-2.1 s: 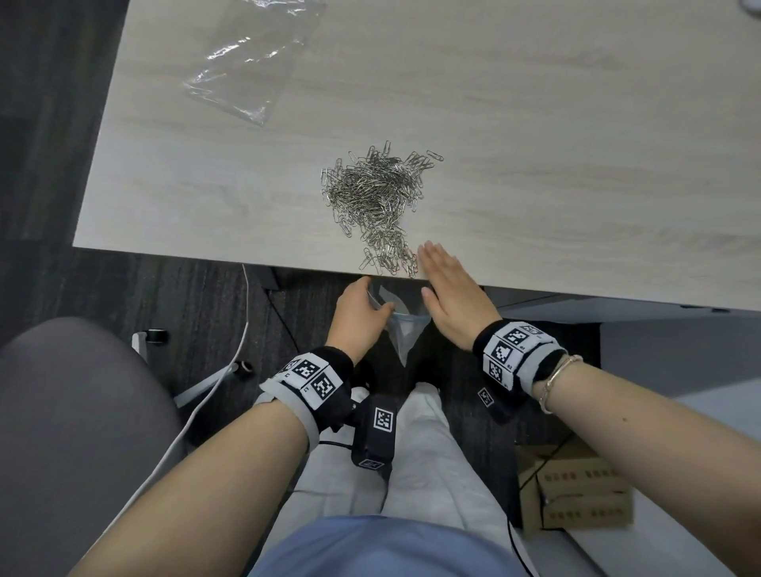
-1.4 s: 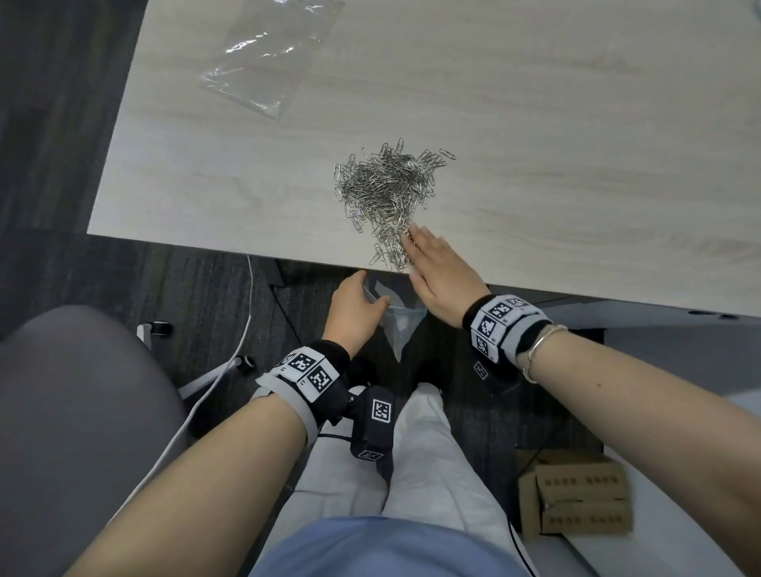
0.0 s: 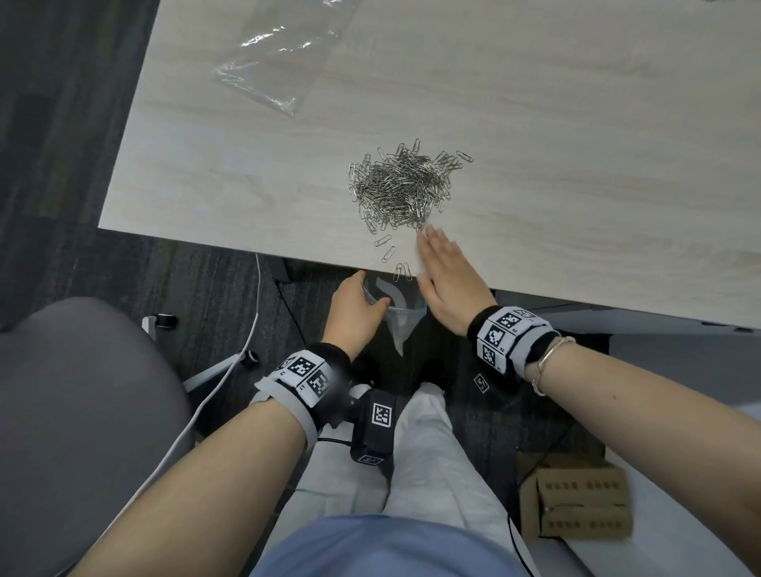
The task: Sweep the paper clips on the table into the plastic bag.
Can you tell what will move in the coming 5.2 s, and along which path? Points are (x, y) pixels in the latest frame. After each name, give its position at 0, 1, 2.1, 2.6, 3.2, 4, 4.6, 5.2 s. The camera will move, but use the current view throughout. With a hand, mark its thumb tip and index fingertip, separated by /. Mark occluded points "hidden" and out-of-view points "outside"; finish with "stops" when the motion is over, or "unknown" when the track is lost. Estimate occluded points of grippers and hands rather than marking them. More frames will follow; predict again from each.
clear zip plastic bag: (401, 313) (388, 318) (391, 317) (386, 313) (381, 315) (387, 307) (387, 309) (390, 314)
left hand: (389, 297)/(374, 275) (379, 298)/(364, 279) (378, 297)/(357, 271) (374, 295)/(352, 272) (370, 293)/(351, 270) (371, 294)/(361, 271) (372, 293)/(351, 266) (380, 294)/(364, 278)
right hand: (418, 273)/(419, 235) (387, 302)/(380, 263) (397, 287)/(399, 247) (382, 270)/(376, 233) (385, 302)/(371, 270) (387, 246)/(385, 205) (400, 257)/(402, 214) (399, 321)/(387, 283)

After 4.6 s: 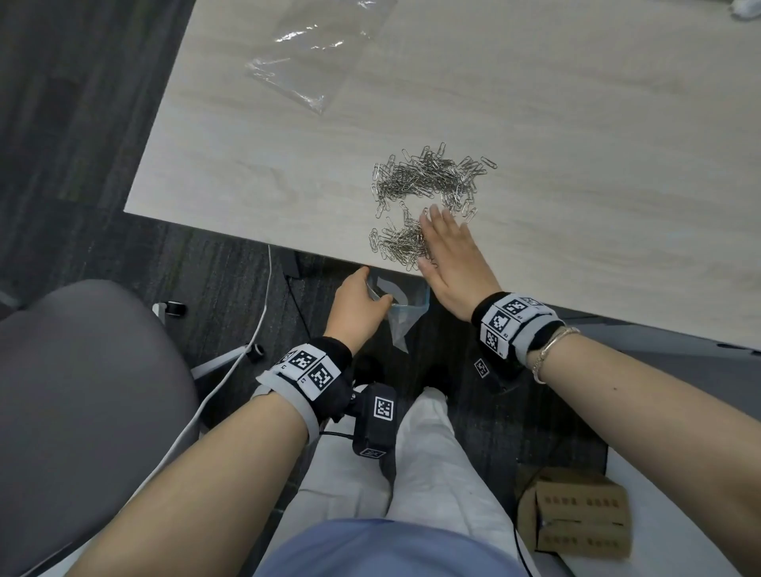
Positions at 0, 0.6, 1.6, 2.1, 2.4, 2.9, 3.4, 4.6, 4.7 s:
pile of metal paper clips: (422, 194) (424, 192) (421, 190) (424, 184) (424, 182) (427, 181) (428, 179) (395, 182) (384, 185)
clear zip plastic bag: (403, 309) (406, 315) (400, 310) (390, 313) (395, 308) (386, 317) (384, 306) (390, 299) (390, 298)
left hand: (390, 293)/(369, 265) (398, 294)/(382, 277) (386, 294)/(373, 274) (382, 291)/(373, 277) (379, 293)/(358, 266) (374, 290)/(362, 272) (368, 289)/(350, 262) (375, 290)/(367, 267) (375, 290)/(367, 267)
right hand: (419, 259)/(424, 216) (416, 322)/(405, 284) (412, 280)/(410, 240) (398, 318)/(389, 280) (402, 263)/(400, 227) (387, 311)/(372, 280) (384, 249)/(382, 213) (402, 156)/(412, 129) (385, 167)/(390, 141)

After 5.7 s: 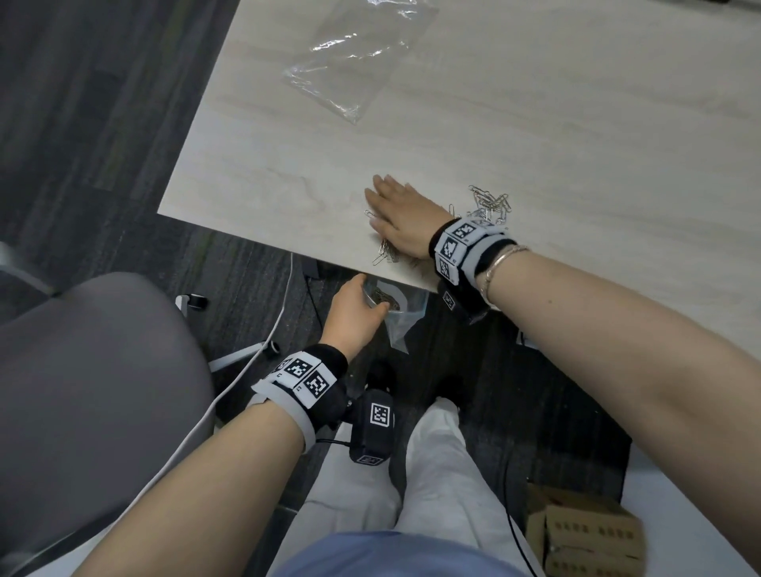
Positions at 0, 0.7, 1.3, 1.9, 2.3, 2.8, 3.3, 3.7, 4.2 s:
pile of metal paper clips: (482, 211) (454, 224) (443, 227) (445, 229) (471, 222) (456, 229) (459, 226) (459, 226) (465, 222)
clear zip plastic bag: (403, 313) (397, 320) (404, 318) (405, 327) (408, 321) (396, 326) (419, 324) stops
left hand: (386, 301)/(379, 277) (383, 298)/(373, 278) (389, 303)/(382, 282) (398, 303)/(391, 290) (393, 304)/(385, 283) (386, 305)/(382, 287) (407, 311)/(397, 292) (412, 307)/(409, 298) (408, 310)/(392, 286)
right hand: (374, 220)/(370, 189) (383, 269)/(364, 239) (427, 298)/(412, 258) (423, 333)/(400, 296) (403, 258)/(392, 218) (401, 307)/(375, 272) (438, 289)/(432, 249) (439, 335)/(412, 300) (418, 275)/(412, 240)

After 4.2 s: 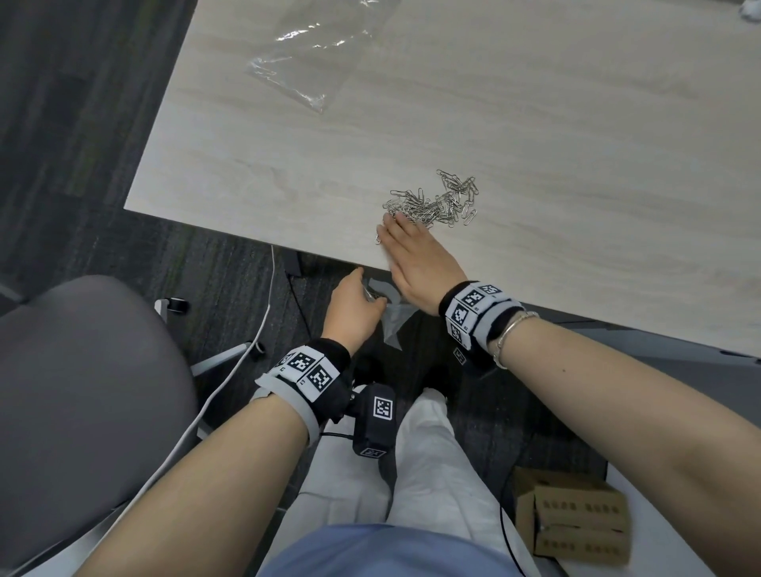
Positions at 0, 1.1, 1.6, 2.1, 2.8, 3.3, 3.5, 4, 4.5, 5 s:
pile of metal paper clips: (433, 205) (438, 205) (441, 202) (442, 202) (398, 203) (408, 235) stops
clear zip plastic bag: (395, 313) (401, 313) (406, 309) (408, 317) (411, 307) (415, 311) (421, 312) (430, 314) (422, 321) (407, 316)
left hand: (382, 295)/(366, 272) (391, 296)/(383, 279) (396, 298)/(388, 280) (397, 297)/(394, 290) (397, 298)/(389, 275) (398, 303)/(389, 279) (404, 302)/(394, 278) (416, 304)/(409, 282) (414, 304)/(408, 285) (400, 301)/(388, 275)
right hand: (390, 259)/(382, 225) (400, 280)/(394, 242) (418, 277)/(406, 242) (418, 311)/(398, 290) (404, 203)/(409, 171) (430, 220)/(432, 183) (454, 228)/(459, 198) (454, 283)/(458, 241) (434, 322)/(418, 284) (422, 314)/(408, 278)

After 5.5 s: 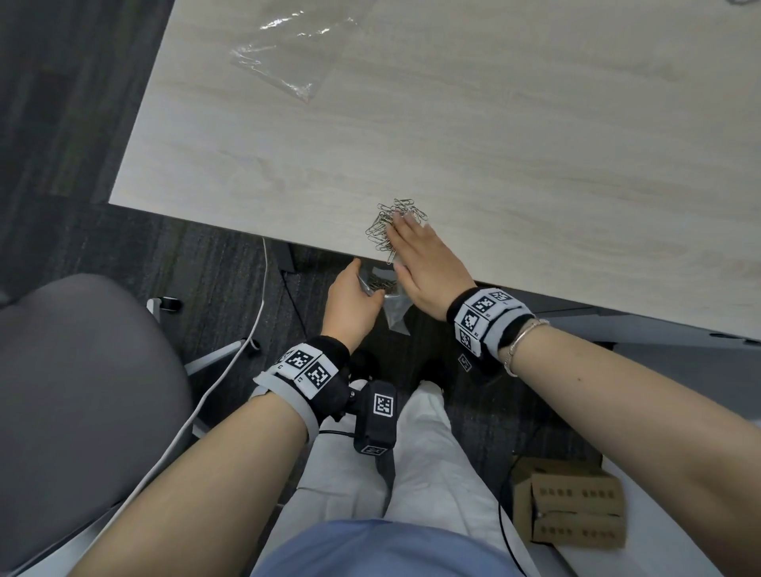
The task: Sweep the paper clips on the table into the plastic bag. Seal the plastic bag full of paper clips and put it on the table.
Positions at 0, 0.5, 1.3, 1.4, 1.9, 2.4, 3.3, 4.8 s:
pile of metal paper clips: (390, 224) (395, 216) (378, 245) (378, 245) (373, 244) (359, 248) hidden (692, 200)
clear zip plastic bag: (395, 302) (393, 300) (386, 296) (390, 296) (387, 299) (376, 301) (369, 324) (697, 150)
left hand: (382, 288)/(361, 256) (377, 289)/(367, 264) (373, 285)/(346, 254) (375, 286)/(349, 254) (376, 288)/(352, 257) (366, 287)/(349, 262) (344, 296)/(348, 267) (712, 47)/(686, 100)
right hand: (396, 262)/(390, 224) (406, 266)/(400, 227) (402, 259)/(398, 219) (406, 269)/(401, 228) (398, 293)/(385, 254) (383, 307)/(371, 263) (414, 304)/(377, 288) outside

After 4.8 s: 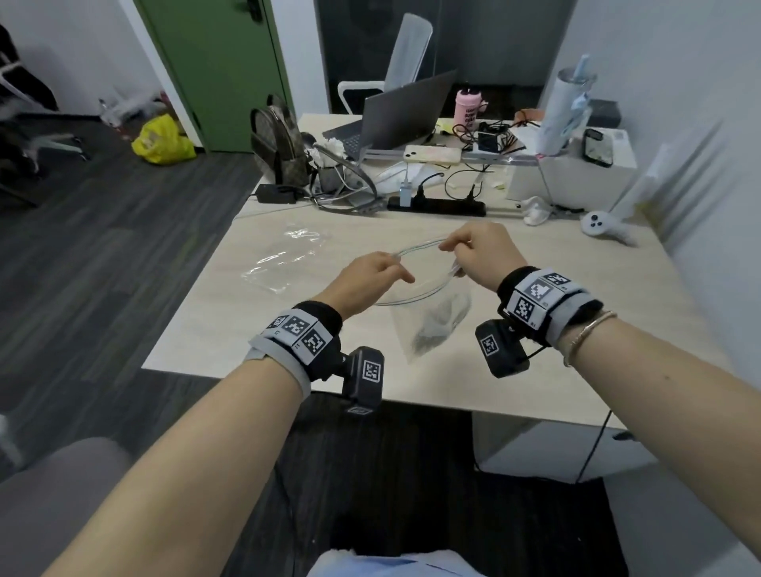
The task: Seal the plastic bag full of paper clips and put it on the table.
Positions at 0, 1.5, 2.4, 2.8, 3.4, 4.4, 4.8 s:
pile of metal paper clips: (438, 325) (418, 280) (426, 279) (430, 280) (429, 280) (434, 272) (427, 248)
clear zip plastic bag: (429, 303) (422, 266) (430, 267) (433, 265) (428, 267) (436, 255) (434, 241)
left hand: (404, 269)/(414, 285) (391, 238)/(393, 241) (438, 243)/(436, 245) (420, 240)/(417, 243) (421, 244)/(409, 246) (412, 224)/(404, 229) (404, 225)/(400, 217)
right hand: (466, 243)/(442, 249) (461, 253)/(458, 242) (449, 249)/(449, 250) (459, 244)/(460, 248) (429, 242)/(435, 246) (464, 230)/(471, 236) (481, 234)/(487, 221)

